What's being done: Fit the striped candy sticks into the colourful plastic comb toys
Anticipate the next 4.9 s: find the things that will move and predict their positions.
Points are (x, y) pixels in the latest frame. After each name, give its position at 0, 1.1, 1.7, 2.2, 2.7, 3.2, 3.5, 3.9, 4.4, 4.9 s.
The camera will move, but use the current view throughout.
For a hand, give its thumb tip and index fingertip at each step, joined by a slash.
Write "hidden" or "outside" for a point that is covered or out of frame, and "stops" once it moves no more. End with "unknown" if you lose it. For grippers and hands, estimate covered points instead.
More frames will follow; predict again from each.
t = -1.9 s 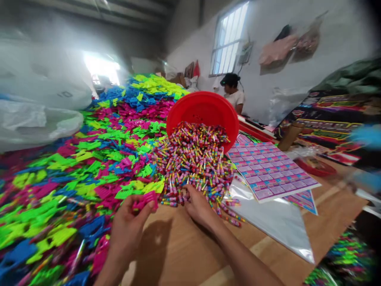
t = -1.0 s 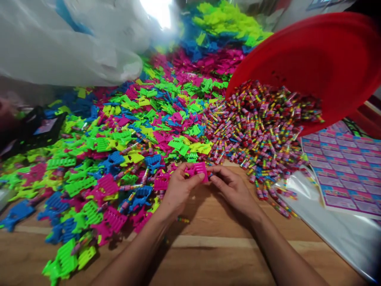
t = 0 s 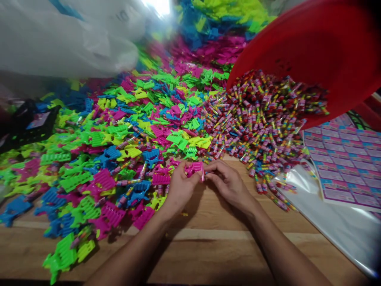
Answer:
pink plastic comb toy: (195, 170) (198, 168) (199, 169) (199, 171) (206, 173) (198, 168) (198, 168) (199, 170) (197, 170) (196, 172)
striped candy stick with red cap: (207, 173) (212, 170) (212, 172) (213, 171) (217, 168) (213, 165) (211, 170) stops
left hand: (205, 171)/(197, 169) (205, 165)/(200, 165) (203, 165)/(204, 167) (207, 173)/(206, 155) (215, 183)/(212, 152) (206, 168)/(197, 156) (207, 168)/(199, 161) (209, 169)/(203, 165) (207, 171)/(202, 169) (202, 174)/(199, 171)
right hand: (208, 174)/(203, 174) (209, 172)/(205, 168) (208, 176)/(202, 172) (208, 175)/(204, 169) (212, 171)/(210, 163) (213, 168)/(205, 161) (212, 172)/(205, 165) (213, 172)/(205, 169) (211, 173)/(207, 175) (206, 177)/(200, 180)

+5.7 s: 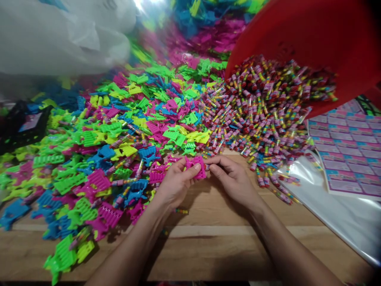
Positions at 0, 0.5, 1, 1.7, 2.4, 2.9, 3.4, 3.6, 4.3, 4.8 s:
green plastic comb toy: hidden hidden hidden hidden (210, 166) (212, 165) (195, 158) (195, 158) (200, 161) (196, 160)
striped candy stick with red cap: hidden hidden hidden hidden hidden hidden (215, 159) (214, 161) (212, 166) (207, 167)
left hand: (206, 165)/(203, 163) (206, 166)/(200, 168) (107, 122)/(64, 87) (169, 139)/(174, 131) (214, 164)/(208, 158) (220, 177)/(216, 159) (206, 160)/(201, 158) (208, 160)/(202, 157) (211, 161)/(206, 162) (209, 162)/(201, 163)
right hand: (209, 166)/(203, 167) (208, 170)/(203, 173) (224, 153)/(219, 153) (222, 156)/(216, 153) (217, 158)/(211, 152) (219, 156)/(215, 151) (213, 161)/(208, 156) (211, 163)/(207, 157) (211, 164)/(207, 167) (208, 166)/(205, 169)

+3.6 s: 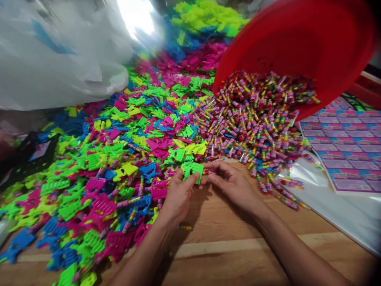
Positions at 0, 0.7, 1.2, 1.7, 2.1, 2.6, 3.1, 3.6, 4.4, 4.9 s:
green plastic comb toy: (192, 171) (197, 174) (194, 172) (195, 171) (196, 170) (201, 173) (199, 175) stops
striped candy stick with red cap: (211, 172) (209, 177) (205, 179) (210, 172) (210, 172) (213, 172) (211, 171) (208, 176) (207, 179) (210, 177)
left hand: (205, 172)/(199, 169) (207, 173)/(203, 174) (206, 174)/(199, 175) (201, 170)/(200, 172) (204, 170)/(199, 172) (198, 168)/(202, 171) (205, 178)/(193, 165) (205, 175)/(201, 169) stops
right hand: (208, 175)/(204, 168) (207, 176)/(205, 179) (206, 178)/(204, 181) (208, 175)/(203, 175) (210, 174)/(207, 173) (212, 175)/(207, 172) (211, 172)/(206, 169) (208, 176)/(203, 176) (207, 178)/(202, 178) (211, 178)/(205, 174)

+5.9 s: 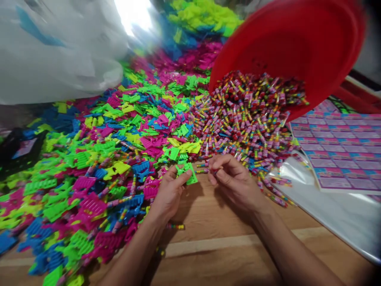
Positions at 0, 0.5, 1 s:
striped candy stick with red cap: (213, 172) (215, 185) (210, 184)
right hand: (216, 171)/(215, 168) (220, 182)/(211, 173) (213, 180)/(207, 180)

